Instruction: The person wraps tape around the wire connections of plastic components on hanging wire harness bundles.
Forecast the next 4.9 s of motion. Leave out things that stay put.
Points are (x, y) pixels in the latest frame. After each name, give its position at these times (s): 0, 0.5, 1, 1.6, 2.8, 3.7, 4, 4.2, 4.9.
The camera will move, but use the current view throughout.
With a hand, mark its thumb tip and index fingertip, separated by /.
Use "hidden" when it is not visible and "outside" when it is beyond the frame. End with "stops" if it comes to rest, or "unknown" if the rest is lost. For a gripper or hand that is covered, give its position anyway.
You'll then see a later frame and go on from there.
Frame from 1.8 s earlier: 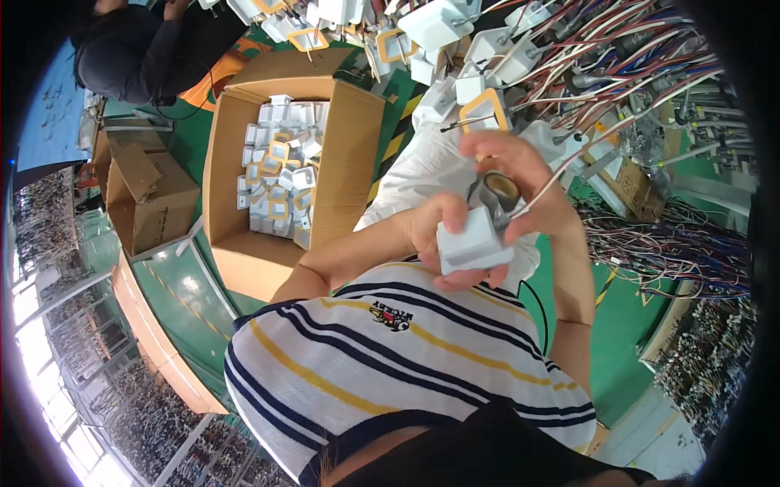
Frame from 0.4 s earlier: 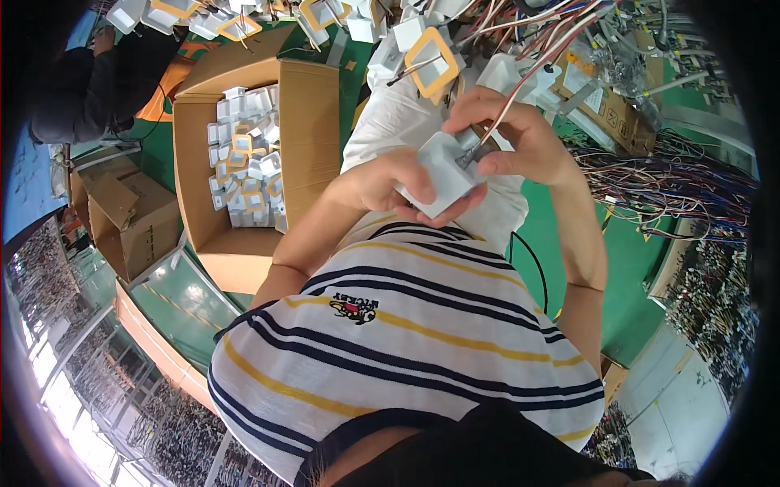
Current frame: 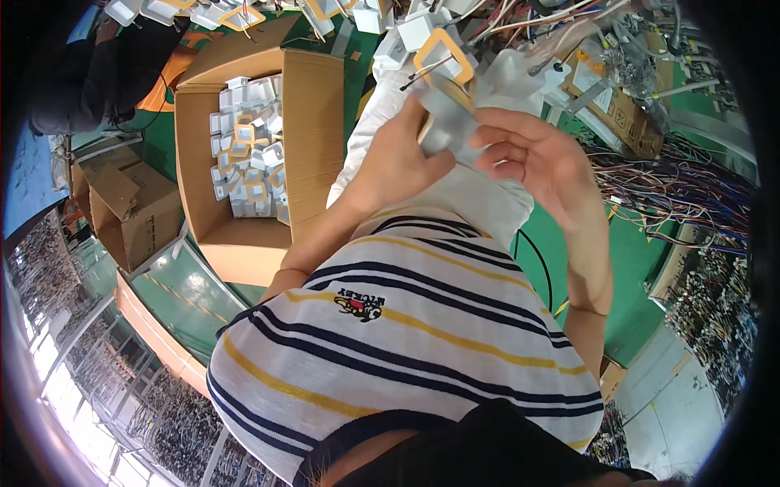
gray tape roll: (495, 141) (501, 147) (501, 134) hidden hidden (522, 177) (516, 177) (478, 173) (491, 164)
white wired plastic housing: (446, 119) (435, 197) (460, 191) (474, 215) hidden hidden hidden hidden hidden
white wired plastic housing: hidden hidden hidden hidden (538, 163) (484, 165) (478, 148) (477, 133) (478, 238)
left hand: (448, 161)/(441, 103) (472, 186)/(484, 187) (478, 163)/(479, 167) (507, 192)/(506, 208) (543, 186)/(561, 130) (481, 190)/(513, 135) (488, 172)/(506, 118) (491, 158)/(499, 105) (452, 240)/(493, 280)
right hand: (520, 170)/(494, 127) (498, 187)/(478, 132) (481, 136)/(495, 100) (491, 142)/(508, 120) (589, 154)/(584, 167) (518, 210)/(514, 158) (516, 201)/(503, 148) (499, 220)/(508, 132) (510, 201)/(501, 191)

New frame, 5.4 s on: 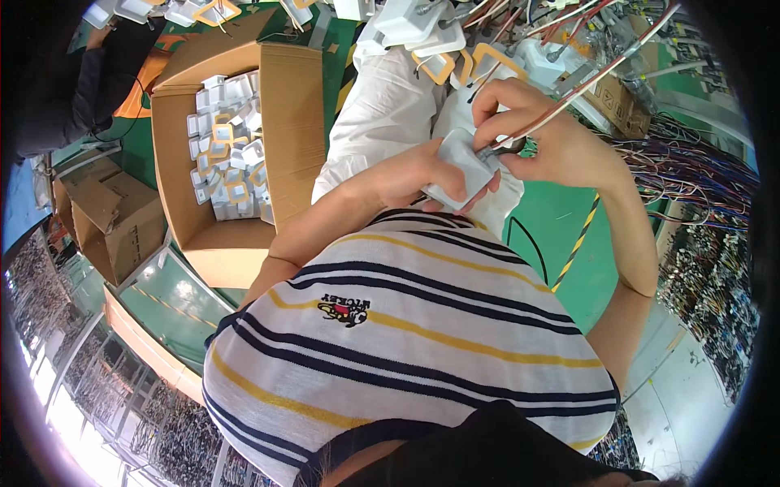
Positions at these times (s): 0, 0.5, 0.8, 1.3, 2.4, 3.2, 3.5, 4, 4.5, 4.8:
gray tape roll: (509, 140) (483, 162) (468, 115) (494, 142) (485, 112) hidden hidden (471, 126) (474, 177) (475, 219)
white wired plastic housing: (461, 170) (452, 129) (462, 177) (441, 206) (439, 117) (416, 147) (416, 155) (418, 170) (419, 185) (387, 202)
left hand: (464, 196)/(490, 186) (464, 153)/(467, 116) (457, 184)/(490, 181) (415, 194)/(471, 246) (442, 141)/(442, 91) (457, 148)/(462, 144) (458, 141)/(459, 132) (453, 127)/(447, 124) (456, 171)/(464, 181) (406, 226)/(401, 220)
right hand: (513, 161)/(493, 153) (497, 178)/(486, 135) (530, 166)/(512, 135) (509, 174)/(478, 148) (514, 144)/(487, 116) (474, 150)/(479, 130) (478, 155)/(483, 126) (471, 158)/(470, 133) (471, 160)/(469, 154) (466, 208)/(464, 216)

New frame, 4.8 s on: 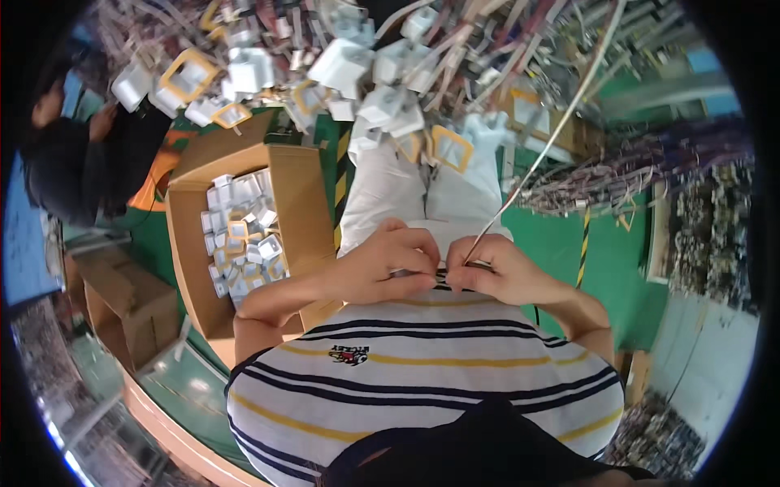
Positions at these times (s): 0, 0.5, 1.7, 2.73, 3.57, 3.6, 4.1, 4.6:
gray tape roll: (478, 268) hidden (504, 225) outside (535, 216) (534, 214) (521, 192) (487, 167)
white wired plastic housing: hidden hidden hidden (400, 149) (441, 179) (437, 179) (432, 140) (443, 169)
wire harness bundle with white housings: (469, 49) (469, 49) outside (479, 62) stops
left hand: (426, 285)/(422, 283) (416, 153)/(426, 120) (487, 90)/(529, 40) (427, 164)/(392, 126) (446, 203)/(453, 151) (447, 202)/(452, 150) (455, 166)/(435, 112) (449, 187)/(445, 140)
right hand: (469, 261)/(469, 268) (458, 186)/(456, 185) (514, 225)/(506, 197) unknown

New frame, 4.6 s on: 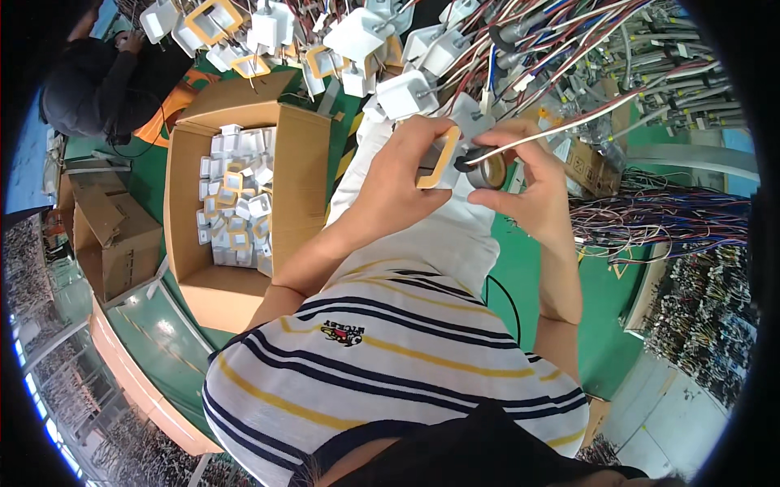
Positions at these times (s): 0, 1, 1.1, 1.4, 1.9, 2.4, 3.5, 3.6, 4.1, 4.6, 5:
gray tape roll: (486, 168) (478, 152) (471, 162) (475, 173) (408, 157) (443, 184) (453, 154) (450, 156) (407, 112) (478, 157) (439, 132)
white wired plastic housing: (441, 159) (430, 147) (431, 152) (435, 160) (408, 137) (436, 234) (408, 165) (407, 159) (403, 152) (415, 191) (425, 166)
left hand: (444, 180)/(450, 131) (441, 166)/(438, 122) (441, 173)/(439, 128) (440, 187)/(444, 136) (430, 163)/(433, 125) (413, 232)/(459, 267) (422, 195)/(434, 155) (420, 187)/(429, 146) (413, 176)/(425, 156) (402, 204)/(447, 209) (436, 186)/(428, 152)
right hand: (473, 198)/(485, 138) (466, 181)/(480, 119) (464, 186)/(470, 127) (474, 198)/(455, 155) (458, 204)/(462, 119) (470, 199)/(454, 190) (452, 172)/(432, 155) (450, 171)/(434, 143) (446, 184)/(431, 162) (465, 188)/(452, 160) (484, 172)/(474, 135)

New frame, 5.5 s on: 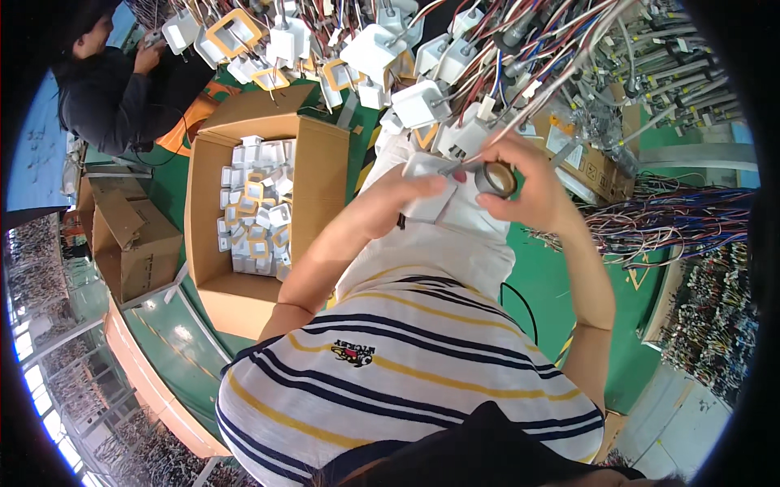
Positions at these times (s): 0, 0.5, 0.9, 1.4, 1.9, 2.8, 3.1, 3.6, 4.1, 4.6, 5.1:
gray tape roll: (496, 180) (448, 165) (478, 181) (433, 133) (473, 163) hidden hidden (583, 187) (536, 146) (488, 113) (541, 174)
white wired plastic housing: (428, 189) (429, 220) (417, 241) (411, 196) (408, 219) (419, 225) (439, 253) (356, 53) hidden hidden hidden
wire harness bundle with white housings: (518, 51) (518, 51) (518, 51) (518, 51) (518, 51) (518, 51) (518, 51) (518, 51) (467, 36) (417, 25) (449, 55)
left hand: (442, 181)/(461, 178) (453, 189)/(474, 201) (439, 191)/(453, 222) (420, 163)/(433, 170) (426, 185)/(440, 200) (440, 222)/(436, 215) (447, 276)/(442, 269) (378, 112)/(344, 67) (425, 51)/(435, 20) (358, 30)/(368, 12) (372, 60)/(381, 29)
right hand: (479, 208)/(476, 172) (466, 211)/(452, 136) (462, 211)/(452, 179) (466, 186)/(459, 129) (458, 203)/(440, 169) (451, 210)/(454, 203) (472, 278)/(481, 275) (603, 157)/(590, 177) (480, 162)/(466, 178) (482, 108)/(488, 91) (532, 164)/(515, 146)

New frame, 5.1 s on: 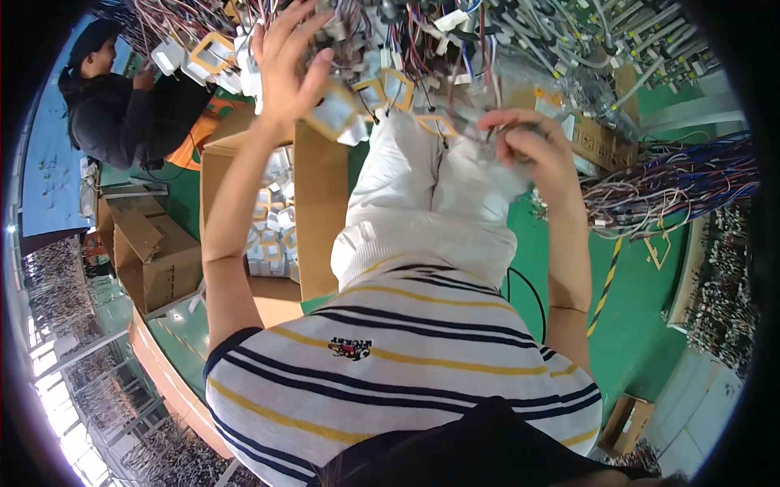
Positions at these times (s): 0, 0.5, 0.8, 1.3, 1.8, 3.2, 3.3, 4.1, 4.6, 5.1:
gray tape roll: (520, 146) (492, 181) (536, 199) (478, 197) (461, 201) (414, 175) (412, 171) (448, 168) (408, 167) (402, 188)
white wired plastic housing: hidden (430, 233) (430, 223) (429, 197) (431, 203) (407, 235) (409, 229) (415, 174) (413, 218) (372, 233)
wire harness bundle with white housings: (402, 43) (428, 80) (460, 79) (437, 79) stops
left hand: (335, 61)/(336, 31) (422, 235)/(445, 193) (434, 235)/(455, 203) (445, 215)/(440, 163) (441, 223)/(445, 172) (383, 236)/(432, 266) (392, 240)/(439, 257) (420, 193)/(420, 163) (411, 218)/(453, 220) (361, 223)/(408, 261)
right hand: (509, 136)/(489, 121) (493, 172)/(461, 148) (530, 187)/(546, 164) (461, 218)/(480, 171) (454, 226)/(447, 179) (436, 205)/(427, 197) (434, 201)/(427, 194) (450, 185)/(430, 161) (439, 186)/(434, 148) (420, 226)/(400, 194)

